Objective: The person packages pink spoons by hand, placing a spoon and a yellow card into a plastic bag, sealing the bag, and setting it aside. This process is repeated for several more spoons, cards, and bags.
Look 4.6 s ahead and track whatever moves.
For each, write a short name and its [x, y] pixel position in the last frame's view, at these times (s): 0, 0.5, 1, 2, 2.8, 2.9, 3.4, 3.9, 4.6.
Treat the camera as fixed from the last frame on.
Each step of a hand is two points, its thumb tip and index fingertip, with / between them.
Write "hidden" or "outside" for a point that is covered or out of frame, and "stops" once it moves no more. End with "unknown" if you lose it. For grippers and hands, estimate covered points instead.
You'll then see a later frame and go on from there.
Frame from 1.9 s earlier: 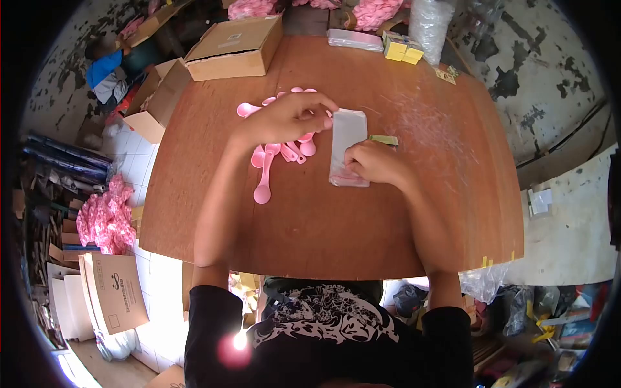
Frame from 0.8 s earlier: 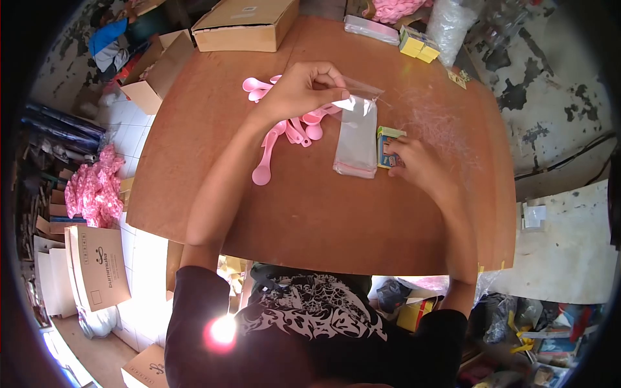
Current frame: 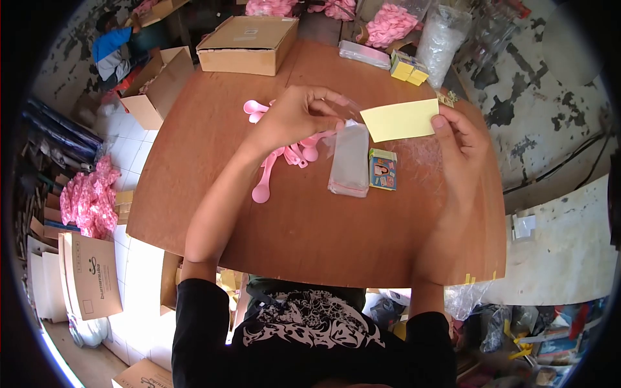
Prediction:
clear plastic bag: [340, 126] [343, 132] [348, 142] [330, 114] [306, 85] [309, 90] [322, 142] [349, 125] [356, 150]
yellow card: [400, 120] [381, 127] [346, 146] [297, 146] [276, 131] [279, 133] [314, 158] [345, 141] [344, 167]
pink plastic spoon: hidden hidden hidden hidden [311, 140] [356, 104] [358, 103] [364, 120] [359, 144]
left hand: [340, 123]/[347, 102] [352, 137]/[356, 122] [356, 133]/[359, 112] [323, 125]/[332, 100] [300, 104]/[302, 83] [304, 106]/[304, 84] [342, 128]/[350, 102] [348, 100]/[354, 95] [377, 119]/[385, 113]
right hand: [435, 113]/[430, 104] [412, 116]/[409, 106] [376, 133]/[375, 124] [347, 127]/[347, 113] [314, 114]/[321, 98] [377, 83]/[385, 74] [376, 89]/[390, 77] [370, 91]/[368, 85] [396, 119]/[400, 107]

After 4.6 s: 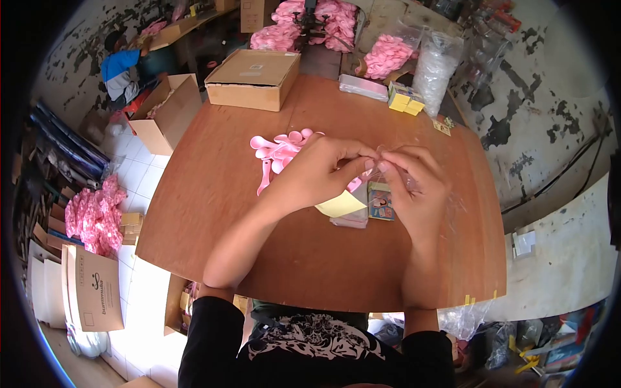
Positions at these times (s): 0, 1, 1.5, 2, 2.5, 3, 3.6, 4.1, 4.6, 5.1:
clear plastic bag: [351, 190] [351, 206] [356, 192] [361, 191] [363, 189] [367, 194] [364, 196] hidden hidden hidden
yellow card: [342, 204] [345, 220] [350, 203] [359, 200] [360, 198] [365, 203] [361, 206] hidden hidden hidden
pink plastic spoon: [354, 184] [351, 194] [354, 181] [358, 164] [360, 164] [364, 166] [361, 166] hidden hidden hidden
clear plastic bag: hidden hidden hidden hidden hidden hidden hidden [371, 192] [351, 191] [356, 196]
left hand: [370, 161]/[377, 155] [357, 164]/[365, 156] [361, 154]/[365, 151] [367, 172]/[368, 157] [354, 153]/[363, 150] [351, 152]/[367, 151] [360, 182]/[363, 161] [223, 318]/[227, 307] [308, 276]/[314, 272] [351, 191]/[359, 184]
right hand: [386, 160]/[389, 150] [484, 175]/[479, 168] [394, 187]/[395, 171] [381, 161]/[380, 157] [389, 162]/[388, 156] [400, 168]/[394, 165] [383, 182]/[388, 169] [383, 179]/[381, 173] [355, 214]/[356, 208] [371, 192]/[368, 190]

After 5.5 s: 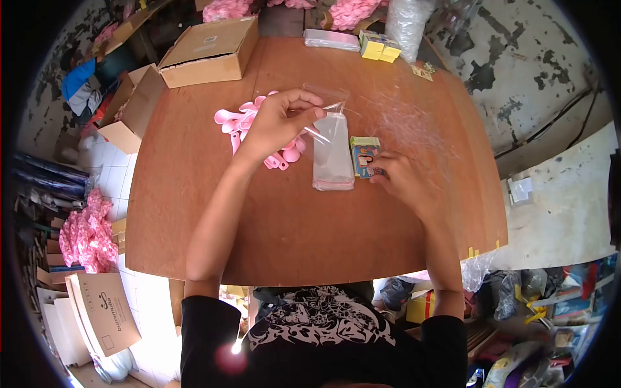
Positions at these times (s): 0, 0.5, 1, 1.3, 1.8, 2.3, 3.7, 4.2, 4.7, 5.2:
clear plastic bag: [322, 114] [328, 117] [322, 134] [325, 128] [322, 132] [321, 138] [332, 125] [316, 139] [304, 162] [305, 165]
yellow card: [366, 157] [391, 108] [349, 112] [362, 108] [346, 114] [334, 120] [299, 123] [284, 142] [284, 164] [280, 182]
left hand: [319, 111]/[321, 105] [323, 122]/[325, 106] [336, 135]/[339, 119] [338, 134]/[341, 120] [335, 137]/[338, 117] [336, 135]/[339, 119] [311, 128]/[310, 113] [326, 127]/[331, 109] [332, 124]/[341, 114] [344, 125]/[345, 118]
right hand: [378, 175]/[373, 164] [421, 102]/[417, 96] [384, 103]/[383, 99] [394, 96]/[394, 98] [382, 101]/[383, 101] [369, 107]/[370, 107] [379, 158]/[378, 144] [338, 128]/[336, 116] [329, 140]/[327, 125] [326, 151]/[324, 145]

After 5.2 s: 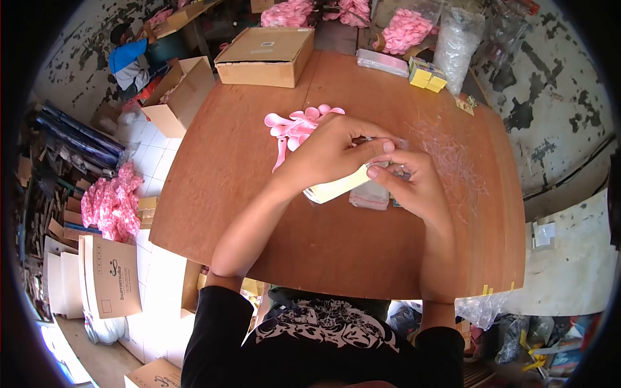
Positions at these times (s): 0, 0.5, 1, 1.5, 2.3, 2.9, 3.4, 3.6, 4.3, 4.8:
clear plastic bag: [349, 178] [341, 115] [317, 101] [323, 107] [338, 139] [349, 159] [347, 168] [353, 172] [370, 170] [367, 187]
yellow card: [340, 185] [315, 139] [296, 133] [301, 134] [316, 153] [337, 169] [334, 183] [343, 188] [359, 186] [360, 205]
pink plastic spoon: hidden hidden [329, 165] [320, 207] [391, 127] [393, 145] [396, 140] [394, 143] [383, 158] [372, 176]
left hand: [389, 148]/[391, 142] [329, 140]/[332, 119] [311, 126]/[311, 99] [314, 128]/[313, 105] [324, 150]/[341, 129] [348, 174]/[366, 147] [361, 168]/[375, 137] [373, 170]/[382, 142] [386, 145]/[384, 149] [375, 144]/[386, 115]
right hand: [370, 169]/[369, 164] [379, 130]/[378, 118] [330, 163]/[333, 159] [324, 201]/[323, 197] [407, 133]/[403, 121] [407, 133]/[409, 118] [414, 125]/[418, 117] [411, 128]/[419, 120] [396, 143]/[404, 134] [380, 154]/[385, 134]

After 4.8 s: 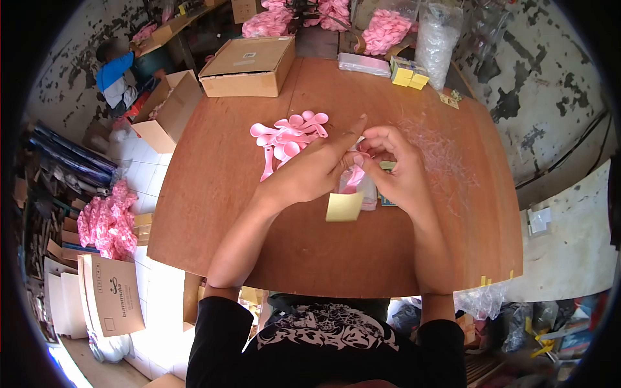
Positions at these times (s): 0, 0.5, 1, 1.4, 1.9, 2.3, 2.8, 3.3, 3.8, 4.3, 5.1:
clear plastic bag: [349, 188] [354, 187] [379, 178] [360, 183] [356, 199] [374, 182] [365, 203] [383, 197] [360, 177] [367, 182] [388, 186]
yellow card: [344, 207] [353, 200] [378, 203] [351, 202] [350, 207] [361, 201] [350, 224] [362, 217] [357, 189] [366, 195] [387, 200]
pink plastic spoon: [354, 178] [357, 179] [371, 170] [357, 182] [358, 195] [364, 181] [364, 201] [367, 204] [358, 170] [368, 162] [378, 162]
left hand: [354, 146]/[363, 117] [355, 164]/[364, 114] [370, 167]/[371, 119] [367, 153]/[373, 147] [368, 184]/[366, 177] [363, 164]/[373, 143] [369, 184]/[386, 167] [371, 186]/[390, 172] [361, 152]/[368, 149] [374, 169]/[380, 150] [352, 137]/[362, 130]
right hand: [360, 155]/[364, 135] [363, 153]/[359, 150] [392, 128]/[391, 133] [387, 149]/[388, 140] [382, 168]/[380, 161] [469, 146]/[467, 144] [386, 174]/[393, 166] [415, 170]/[418, 172] [450, 158]/[453, 145] [386, 154]/[384, 147] [412, 152]/[409, 146]

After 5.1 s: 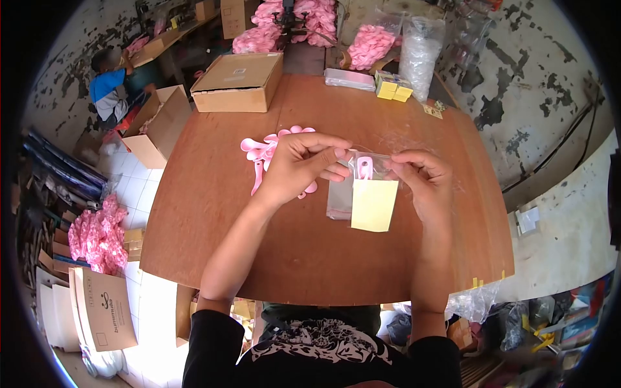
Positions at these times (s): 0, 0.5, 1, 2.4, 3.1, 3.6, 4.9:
clear plastic bag: [374, 192] [367, 190] [354, 192] hidden hidden hidden hidden
yellow card: [374, 205] [366, 204] [354, 205] hidden hidden hidden hidden
pink plastic spoon: [364, 170] [355, 168] [348, 163] hidden hidden hidden hidden
clear plastic bag: hidden hidden hidden [351, 182] [346, 181] [343, 183] [342, 161]
left hand: [339, 147]/[348, 141] [358, 175]/[363, 144] [346, 154]/[354, 146] [217, 318]/[215, 304] [333, 192]/[338, 184] [325, 192]/[337, 186] [336, 165]/[336, 164]
right hand: [395, 159]/[392, 153] [386, 159]/[383, 151] [378, 156]/[375, 149] [359, 186]/[356, 180] [348, 209]/[352, 203] [353, 199]/[350, 199] [373, 186]/[371, 177]

